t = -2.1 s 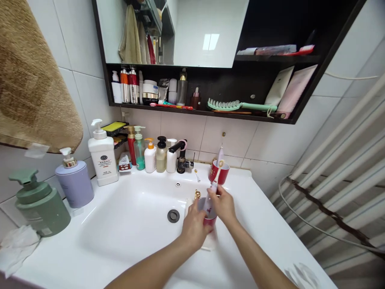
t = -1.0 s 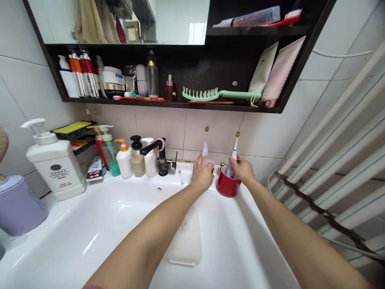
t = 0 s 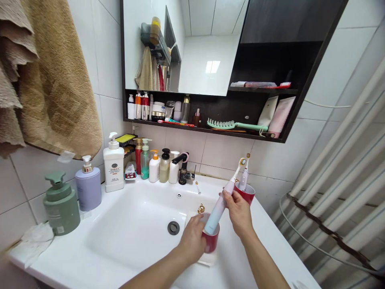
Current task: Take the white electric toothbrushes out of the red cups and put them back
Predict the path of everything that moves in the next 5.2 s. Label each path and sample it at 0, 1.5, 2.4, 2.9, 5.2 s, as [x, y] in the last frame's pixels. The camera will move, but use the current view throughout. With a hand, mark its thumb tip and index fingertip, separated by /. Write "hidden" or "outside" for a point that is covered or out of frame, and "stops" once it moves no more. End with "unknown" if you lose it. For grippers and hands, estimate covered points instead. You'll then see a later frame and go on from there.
white and pale blue electric toothbrush: [219, 209] [210, 242] [205, 239] [203, 233] [191, 230]
red cup with gold ornament: [209, 236] [202, 216] stops
white toothbrush head: [238, 169] [222, 191] [226, 194] [207, 182] [201, 186]
left hand: [204, 238]/[211, 224] [205, 216]/[217, 235] [209, 216]/[213, 236] [198, 208]/[210, 226] [185, 205]/[196, 222]
right hand: [224, 191]/[222, 191] [218, 200]/[214, 202] [220, 201]/[217, 202] [207, 188]/[207, 189] [265, 252]/[258, 242]

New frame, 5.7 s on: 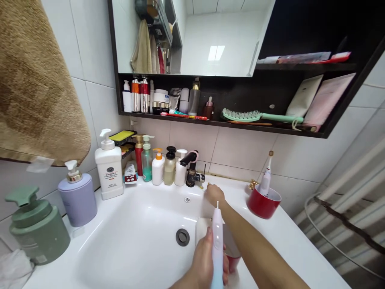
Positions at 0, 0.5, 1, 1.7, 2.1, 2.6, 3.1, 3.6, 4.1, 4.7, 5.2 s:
white and pale blue electric toothbrush: [217, 247] outside [238, 288] [236, 285] [234, 283] [233, 284] [224, 259] [232, 225] [243, 181] [237, 174] [237, 174]
red cup with gold ornament: [232, 257] [232, 257] [232, 257] [232, 257] [232, 257] [232, 257] [232, 257] [238, 261] [243, 201] [239, 195] [239, 195]
white toothbrush head: [230, 203] [263, 223] [264, 220] [261, 220] [256, 218] [255, 216] [247, 201] [241, 188] [253, 158] [243, 153] [243, 153]
left hand: [204, 224]/[225, 243] [231, 256]/outside [231, 253]/outside [228, 255]/outside [229, 251]/[245, 286] [230, 249]/[245, 284] [225, 230]/[237, 255] [233, 270]/[236, 263] [240, 205]/[242, 203] [239, 196]/[245, 186] [326, 202]/[267, 145]
right hand: [204, 188]/[205, 188] [258, 222]/[254, 225] [257, 221]/[253, 228] [251, 224]/[246, 231] [248, 224]/[244, 233] [247, 223]/[242, 232] [236, 234]/[227, 226] [233, 213]/[228, 207] [244, 177]/[240, 177] [246, 172]/[247, 167] [305, 195]/[322, 153]

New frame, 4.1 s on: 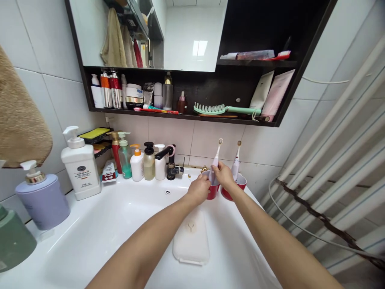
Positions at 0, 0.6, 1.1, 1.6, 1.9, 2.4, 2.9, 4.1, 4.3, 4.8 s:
white Hello Kitty electric toothbrush: [235, 168] [235, 168] [235, 168] [235, 168] [235, 168] [247, 196] [206, 223] [193, 248] [193, 246] [193, 257]
red cup with gold ornament: [236, 185] [236, 185] [236, 185] [236, 185] [234, 194] [242, 224] [195, 256] [179, 234] stops
white toothbrush head: [239, 149] [239, 149] [239, 149] [239, 149] [239, 149] [253, 165] [217, 193] [206, 188] [209, 190] [222, 186]
left hand: [209, 191]/[212, 189] [210, 184]/[214, 174] [238, 174]/[211, 133] [196, 142]/[218, 177] [200, 184]/[212, 211] [212, 214]/[211, 215] [206, 226]/[207, 210] [192, 221]/[200, 237] [194, 224]/[200, 240] [194, 226]/[200, 241]
right hand: [213, 166]/[211, 167] [216, 161]/[218, 157] [231, 172]/[250, 137] [262, 159]/[238, 189] [231, 178]/[234, 181] [244, 223]/[245, 222] [203, 248]/[200, 244] [204, 199]/[201, 202] [205, 200]/[204, 203] [216, 196]/[214, 197]

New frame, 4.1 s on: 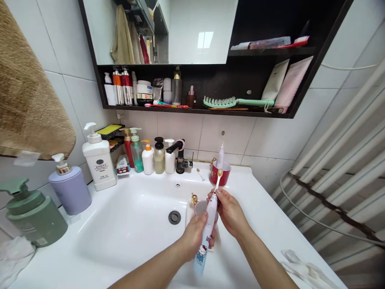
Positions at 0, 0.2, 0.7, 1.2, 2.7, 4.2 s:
white Hello Kitty electric toothbrush: [206, 233] [207, 232] [207, 241] [199, 225] [209, 242] [199, 224]
white toothbrush head: [200, 173] [200, 173] [200, 173] [200, 173] [228, 185] [210, 172]
white toothbrush head: [218, 179] [221, 181] [234, 177] [198, 172] [195, 174] [195, 174]
left hand: [205, 208]/[214, 224] [208, 211]/[214, 226] [208, 213]/[213, 227] [196, 201]/[205, 208] [212, 220]/[215, 233] [201, 200]/[209, 212]
right hand: [216, 189]/[213, 192] [218, 190]/[216, 192] [227, 186]/[226, 187] [196, 172]/[197, 172] [223, 192]/[225, 201] [204, 204]/[200, 202]

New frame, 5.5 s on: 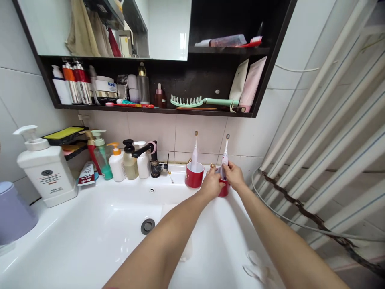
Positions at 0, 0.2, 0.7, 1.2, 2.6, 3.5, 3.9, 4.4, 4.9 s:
white and pale blue electric toothbrush: [195, 160] [195, 160] [190, 181] [182, 206] [187, 235] [187, 240] [187, 246] [179, 227] [173, 223]
red cup with gold ornament: [194, 175] [194, 175] [194, 200] [185, 229] [183, 217] stops
white toothbrush head: [196, 139] [196, 139] [192, 154] [184, 171] [202, 180] [202, 185] [215, 186] [172, 175] [169, 177]
left hand: [224, 185]/[225, 182] [217, 182]/[220, 176] [189, 207]/[192, 203] [178, 241]/[183, 227] [178, 222]/[187, 245] [177, 220]/[188, 252] [181, 226]/[188, 258] [164, 212]/[180, 230] [158, 205]/[174, 225]
right hand: [223, 164]/[220, 163] [222, 164]/[219, 162] [197, 177]/[200, 170] [178, 195]/[178, 193] [196, 190]/[195, 192] [198, 191]/[197, 195] [212, 188]/[209, 192] [175, 179]/[175, 180] [166, 174]/[168, 173]

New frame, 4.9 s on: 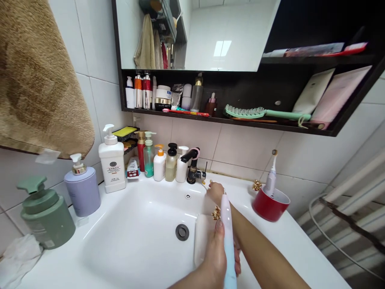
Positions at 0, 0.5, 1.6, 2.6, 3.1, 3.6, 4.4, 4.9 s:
white and pale blue electric toothbrush: [228, 240] [258, 282] [253, 274] hidden hidden [303, 244] [235, 234] [241, 206]
red cup with gold ornament: [226, 234] [226, 234] [226, 234] [226, 234] [226, 234] [226, 234] [225, 254] [231, 228]
white toothbrush head: [205, 186] [278, 214] [273, 209] hidden hidden [351, 194] [241, 194] [249, 175]
left hand: [216, 218]/[234, 244] [250, 256]/outside [244, 245]/[260, 285] unknown
right hand: [208, 183]/[208, 181] [273, 217]/[272, 218] [264, 218]/[261, 222] unknown

